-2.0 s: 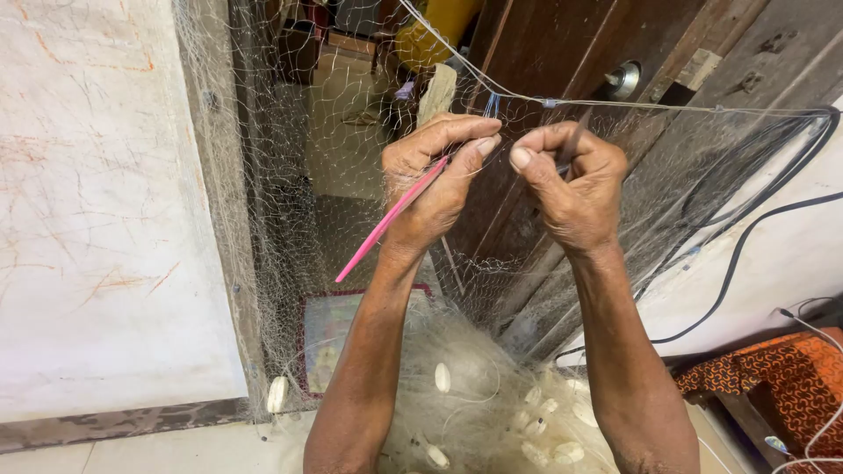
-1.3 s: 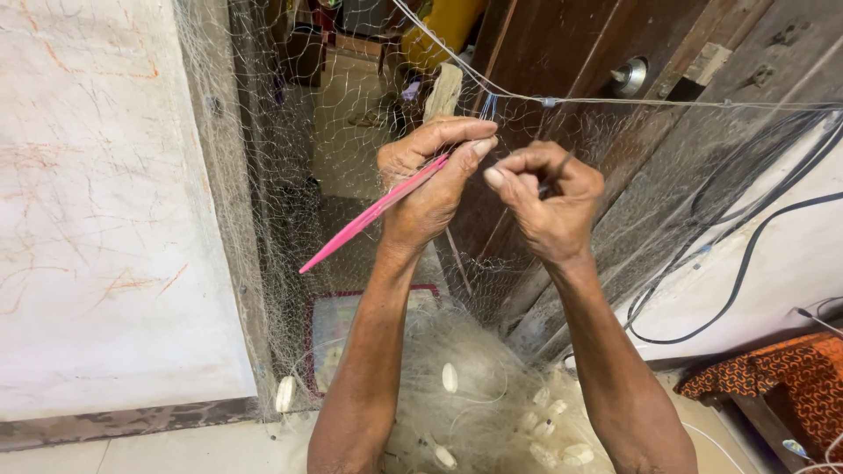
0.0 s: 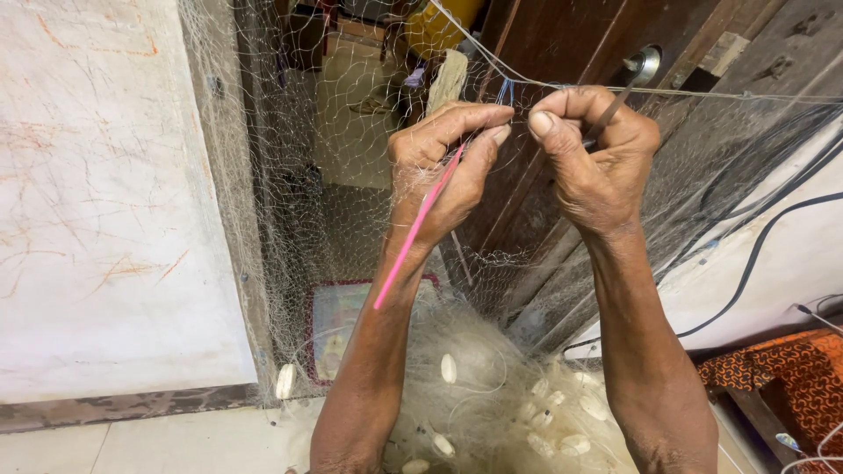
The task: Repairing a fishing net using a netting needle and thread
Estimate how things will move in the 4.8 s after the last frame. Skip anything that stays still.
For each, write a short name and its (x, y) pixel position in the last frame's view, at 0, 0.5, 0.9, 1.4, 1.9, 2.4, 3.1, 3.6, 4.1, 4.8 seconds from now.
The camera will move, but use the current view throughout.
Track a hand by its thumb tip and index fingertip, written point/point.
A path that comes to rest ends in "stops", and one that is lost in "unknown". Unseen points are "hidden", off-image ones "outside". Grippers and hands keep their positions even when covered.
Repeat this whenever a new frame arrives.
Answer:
pink netting needle: (419, 221) (457, 237) (476, 242) (478, 237) (502, 237) (515, 236) (516, 234) (504, 235) (504, 235) (462, 221)
small dark knife: (605, 118) (589, 113) (581, 113) (588, 69) (544, 96) (541, 105) (547, 106) (548, 107) hidden hidden
left hand: (500, 138)/(508, 115) (502, 133)/(507, 116) (501, 131)/(507, 111) (496, 130)/(504, 125) (503, 127)/(513, 112) (515, 120)/(525, 104) (515, 118)/(522, 106) (516, 117)/(525, 104) (520, 114)/(525, 103) (506, 118)/(517, 112)
right hand: (539, 119)/(541, 118) (528, 117)/(531, 111) (525, 115)/(526, 112) (579, 85)/(561, 99) (519, 121)/(553, 140) (530, 108)/(560, 151) (540, 99)/(559, 146) (531, 106)/(569, 147) (539, 103)/(570, 152) (537, 107)/(551, 155)

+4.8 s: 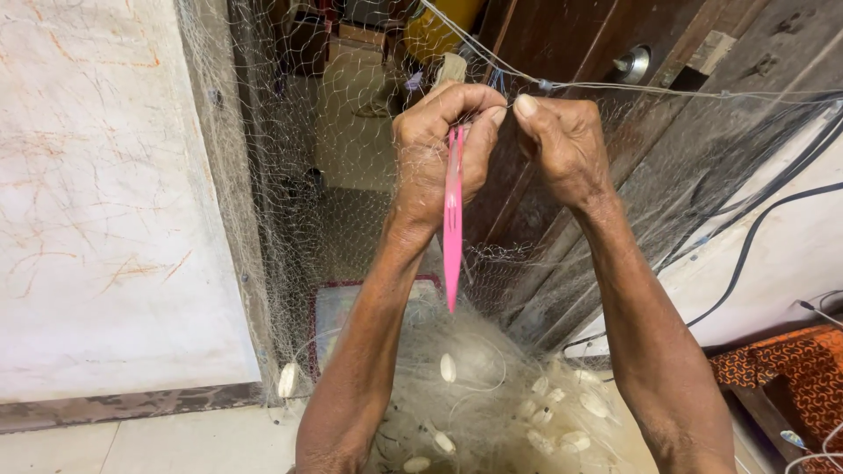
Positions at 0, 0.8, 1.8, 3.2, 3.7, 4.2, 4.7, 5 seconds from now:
pink netting needle: (453, 215) (438, 226) (377, 204) (356, 203) (378, 214) (387, 211) (407, 222) (406, 222)
small dark knife: hidden (536, 125) (541, 126) (532, 127) (526, 127) (520, 120) stops
left hand: (493, 117)/(503, 110) (487, 127)/(497, 119) (466, 125)/(492, 112) (471, 142)/(498, 126) stops
right hand: (526, 106)/(540, 152) (526, 146)/(521, 157) (541, 132)/(510, 146) (509, 132)/(532, 140) (509, 129)/(536, 148) (523, 124)/(545, 173) (525, 122)/(523, 167) (524, 119)/(525, 171)

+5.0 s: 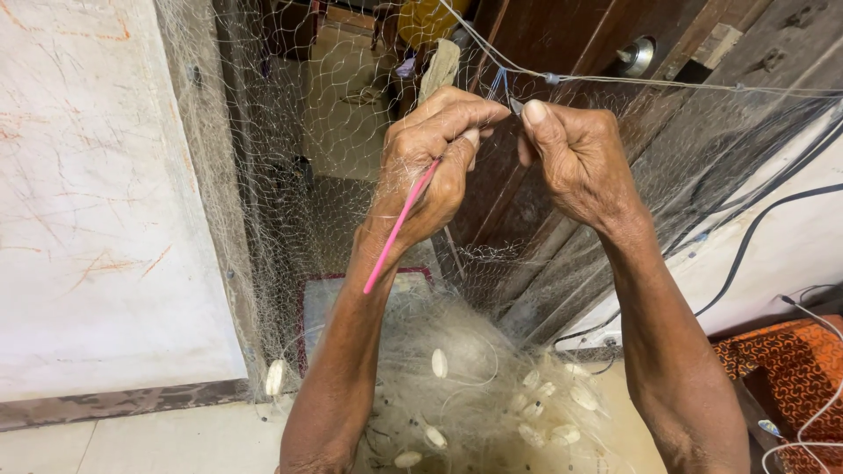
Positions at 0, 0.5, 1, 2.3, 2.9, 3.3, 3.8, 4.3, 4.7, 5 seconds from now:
pink netting needle: (402, 221) (401, 219) (393, 215) (377, 209) (387, 212) stops
right hand: (530, 110)/(528, 166) (533, 105)/(532, 163) (529, 106)/(535, 167) (524, 109)/(532, 163) (524, 107)/(530, 162) (522, 109)/(532, 164) (519, 112)/(539, 169) (508, 141)/(526, 159) (517, 116)/(539, 162) (520, 115)/(540, 164)

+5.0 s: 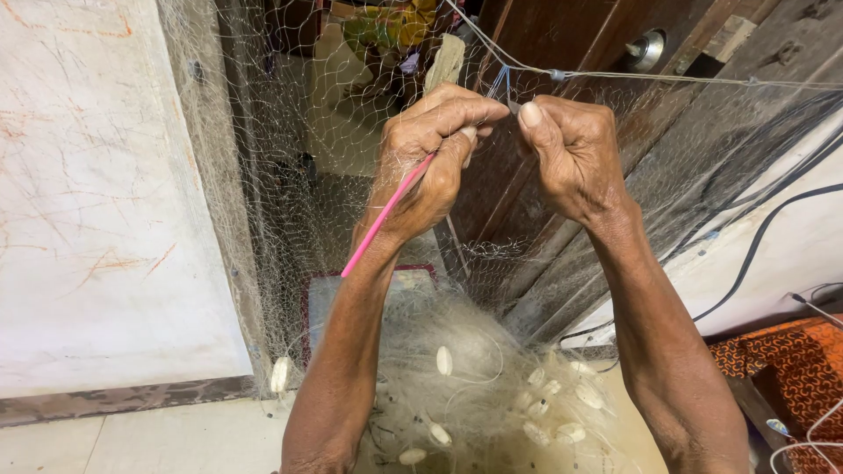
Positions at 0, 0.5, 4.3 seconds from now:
nylon fishing net with floats: (453, 246) (454, 245) (446, 290)
left hand: (470, 139)/(504, 118) (469, 139)/(504, 120) (432, 204)/(438, 218)
right hand: (525, 110)/(544, 160) (526, 111)/(538, 163) outside

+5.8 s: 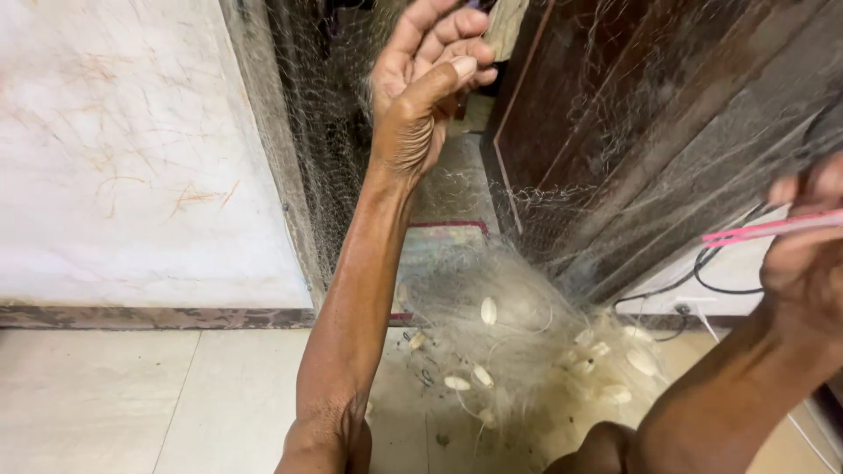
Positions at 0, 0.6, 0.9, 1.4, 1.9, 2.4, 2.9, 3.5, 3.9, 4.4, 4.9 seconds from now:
pink netting needle: (784, 226) (807, 262) (803, 322) (592, 366) (563, 392) (513, 381) (536, 354) (544, 377) (667, 169) (615, 25) (614, 40)
nylon fishing net with floats: (481, 204) (481, 199) (482, 201) (494, 200) (491, 193) (493, 186) (490, 187) (487, 186) (474, 186) (458, 182) (465, 182)
left hand: (468, 68)/outside (476, 53)/(480, 41) (456, 45)/(463, 27) (419, 25)/(428, 15) (479, 39)/(484, 10) (467, 30)/(477, 15) (463, 18)/(475, 22) (447, 12)/(457, 23) (456, 20)/(467, 24) (456, 22)/(467, 24) (442, 19)/(453, 23)
right hand: outside (744, 270)/(720, 271) (784, 293)/(755, 322) (578, 352)/(571, 359) (557, 394)/(544, 371) (511, 384)/(498, 361) (531, 361)/(517, 339) (532, 380)/(530, 365) (653, 162)/(640, 152) outside (560, 34)/(559, 35)

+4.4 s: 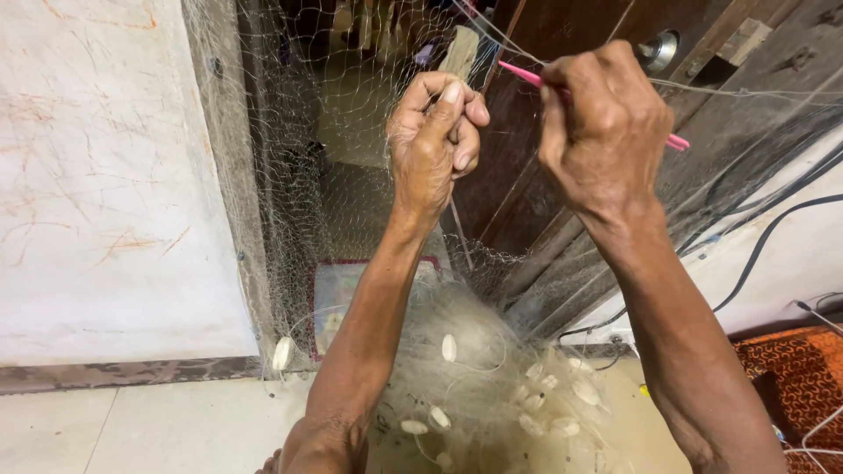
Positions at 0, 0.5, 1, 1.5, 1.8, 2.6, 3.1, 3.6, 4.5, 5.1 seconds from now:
pink netting needle: (593, 105) (592, 118) (626, 116) (620, 79) (606, 70) (558, 77) (598, 306) (629, 257) (549, 296) (546, 344)
nylon fishing net with floats: (454, 237) (460, 237) (453, 239) (451, 238) (448, 240) (440, 241) (458, 241) (475, 241) (502, 243) (505, 242)
left hand: (457, 94)/(465, 95) (443, 90)/(452, 93) (446, 95)/(456, 96) (452, 97)/(464, 100) (447, 96)/(460, 98) (455, 97)/(471, 98) (476, 107)/(486, 86) (493, 106)/(499, 96) (484, 99)/(498, 101) (497, 115)/(503, 108)
right hand: (559, 77)/(553, 81) (544, 108)/(545, 109) (579, 96)/(579, 101) (586, 62)/(561, 60) (569, 83)/(539, 84) (491, 80)/(506, 108) (575, 320)/(585, 310) (585, 252)/(593, 225) (528, 284)/(524, 288) (520, 329)/(520, 311)

